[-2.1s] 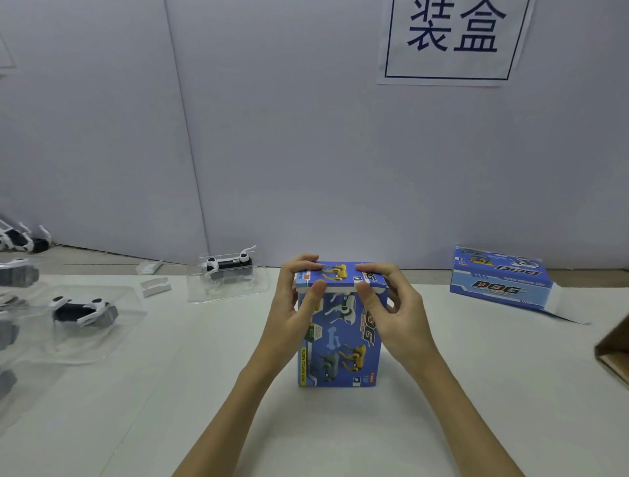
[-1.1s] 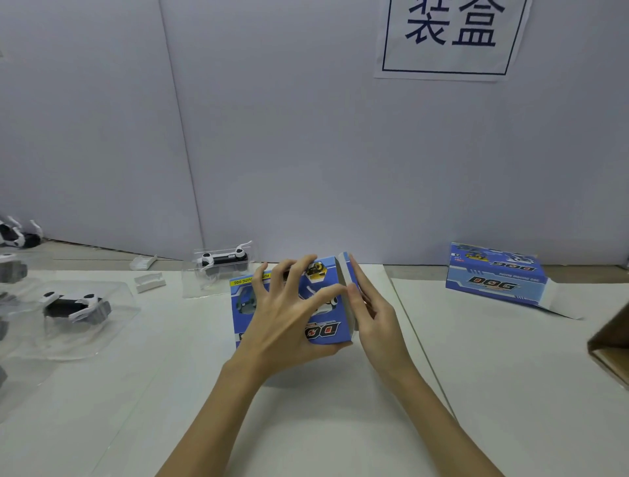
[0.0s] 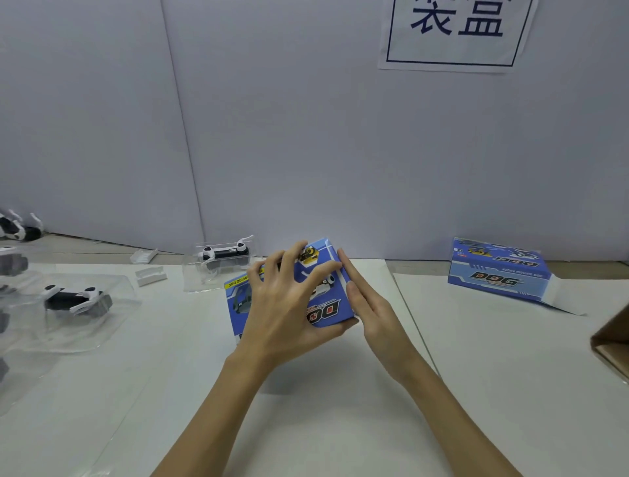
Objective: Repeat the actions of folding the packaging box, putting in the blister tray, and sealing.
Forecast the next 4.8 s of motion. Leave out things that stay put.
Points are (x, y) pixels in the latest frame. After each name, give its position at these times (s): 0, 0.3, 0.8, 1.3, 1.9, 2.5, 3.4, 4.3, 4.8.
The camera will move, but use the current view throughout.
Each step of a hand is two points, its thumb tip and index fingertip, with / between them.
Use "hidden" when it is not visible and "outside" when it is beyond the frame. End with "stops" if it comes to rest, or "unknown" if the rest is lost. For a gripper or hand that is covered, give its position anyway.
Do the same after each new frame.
blue DOG toy box: (290, 293) (289, 293) (289, 293) (289, 294) (292, 294) (328, 301) (346, 298) (445, 214) outside
left hand: (353, 313)/(333, 265) (353, 313)/(332, 268) (348, 311)/(334, 264) (346, 308)/(311, 245) (347, 305)/(314, 246) (325, 316)/(304, 276) (320, 291)/(314, 273) (264, 268)/(287, 281) (285, 277)/(304, 295)
right hand: (347, 282)/(339, 253) (347, 282)/(340, 255) (328, 298)/(344, 251) (329, 298)/(341, 256) (332, 294)/(343, 256) (342, 306)/(360, 255) (389, 271)/(386, 278) (493, 239)/(470, 255) (482, 273)/(472, 268)

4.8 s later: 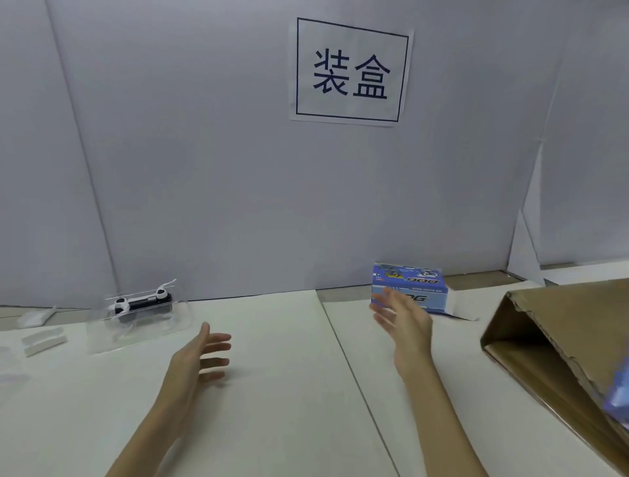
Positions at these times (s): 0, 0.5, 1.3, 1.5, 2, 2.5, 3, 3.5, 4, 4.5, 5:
blue DOG toy box: (410, 288) (410, 288) (384, 288) (353, 285) (263, 315) (266, 344) (258, 360) (255, 379) stops
left hand: (207, 324)/(230, 340) (257, 361)/(257, 358) (257, 362)/(259, 362) (251, 357)/(254, 356) (191, 313)/(222, 320) (257, 366)/(236, 303) (244, 329)/(223, 285) (248, 324)/(236, 294) (239, 308)/(237, 321) (245, 322)/(234, 305) (243, 314)/(233, 298)
right hand: (390, 296)/(383, 293) (323, 325)/(321, 321) (356, 304)/(353, 300) (339, 311)/(328, 304) (290, 341)/(277, 349) (285, 314)/(297, 286) (293, 318)/(300, 280) (285, 312)/(285, 305) (291, 310)/(287, 312) (301, 308)/(303, 283) (294, 305)/(285, 294)

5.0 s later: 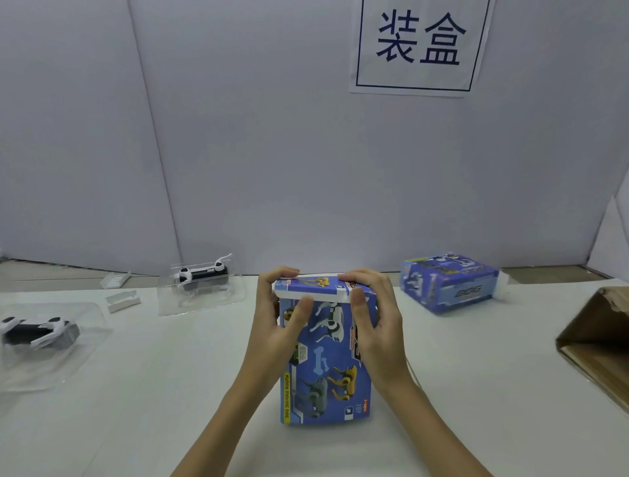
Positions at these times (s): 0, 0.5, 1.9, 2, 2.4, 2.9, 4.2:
blue DOG toy box: (325, 352) (292, 315) hidden hidden (264, 310) (253, 298) (246, 295)
clear blister tray with toy robot dog: (40, 336) (40, 336) (38, 331) (76, 305) (311, 256) (348, 276) (320, 304)
left hand: (308, 287)/(296, 271) (344, 317)/(307, 267) unknown
right hand: (360, 283)/(347, 272) (393, 266)/(373, 256) (85, 350)/(100, 328) (124, 328)/(134, 303) (328, 290)/(342, 281) (360, 292)/(363, 300) (323, 332)/(332, 305)

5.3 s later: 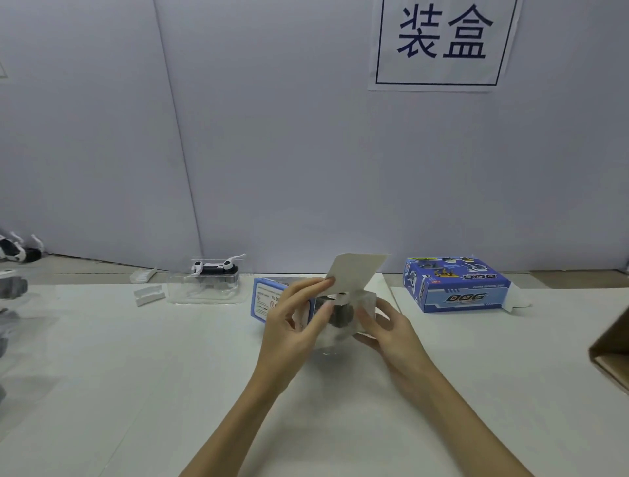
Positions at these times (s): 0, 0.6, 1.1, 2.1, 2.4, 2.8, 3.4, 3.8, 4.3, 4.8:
blue DOG toy box: (300, 304) (345, 300) (345, 333) (344, 335) (343, 333) (344, 332) (345, 322) (306, 304) (307, 313) (305, 314)
clear blister tray with toy robot dog: (339, 315) (344, 296) (344, 282) (346, 285) (344, 287) hidden hidden hidden hidden hidden
left hand: (327, 305)/(331, 279) (348, 322)/(319, 258) (334, 297)/(314, 256) (332, 286)/(330, 289) (331, 284)/(325, 276) (338, 304)/(324, 276) (328, 293)/(292, 258) (358, 332)/(317, 262) (358, 350)/(351, 292) (356, 348)/(350, 294)
right hand: (356, 308)/(352, 299) (382, 282)/(385, 286) (368, 288)/(382, 251) (378, 281)/(365, 279) (376, 281)/(373, 265) (400, 286)/(372, 274) (369, 287)/(379, 276) (363, 288)/(369, 289) (367, 290)/(364, 262) (361, 298)/(355, 266)

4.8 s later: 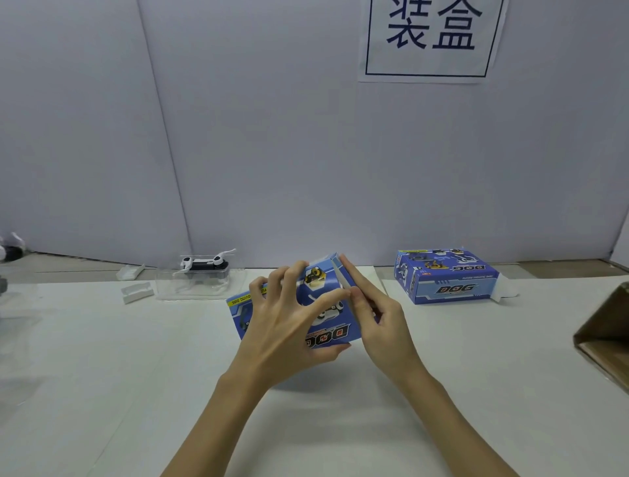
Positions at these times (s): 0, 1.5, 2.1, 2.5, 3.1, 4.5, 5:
blue DOG toy box: (296, 308) (288, 301) (284, 304) (283, 307) (313, 293) (311, 294) (320, 301)
left hand: (348, 340)/(341, 286) (344, 326)/(327, 274) (338, 314)/(309, 250) (333, 313)/(305, 255) (333, 332)/(306, 263) (292, 290)/(289, 278) (279, 288)/(278, 287)
right hand: (353, 291)/(346, 259) (351, 289)/(343, 257) (326, 305)/(342, 267) (326, 304)/(334, 269) (349, 291)/(359, 267) (353, 293)/(355, 271) (366, 291)/(363, 315)

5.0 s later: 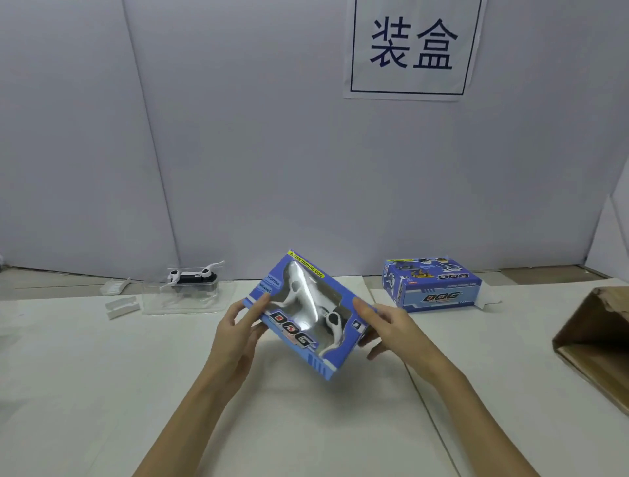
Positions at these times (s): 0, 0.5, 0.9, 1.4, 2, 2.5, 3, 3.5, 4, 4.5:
blue DOG toy box: (309, 313) (477, 208) outside hidden hidden hidden hidden hidden hidden hidden
blue DOG toy box: (431, 284) (431, 284) (431, 284) (432, 282) (384, 278) (281, 318) (331, 330) (326, 343) (333, 357) (338, 365)
clear blister tray with toy robot dog: (310, 306) (480, 203) hidden hidden hidden hidden hidden hidden hidden hidden
left hand: (268, 301)/(268, 299) (251, 297)/(277, 311) (274, 308)/(289, 325) (291, 331)/(295, 341) (283, 325)/(285, 327) (256, 296)/(266, 292) (300, 337)/(280, 277) (308, 308)/(282, 272) (313, 314)/(301, 284) (302, 295)/(301, 311)
right hand: (354, 302)/(352, 325) (488, 248)/(474, 258) (404, 299)/(395, 303) (376, 300)/(396, 264) (373, 301)/(381, 268) (311, 343)/(291, 315) (351, 296)/(367, 265) (342, 303)/(357, 264) (342, 301)/(343, 280) (349, 292)/(343, 303)

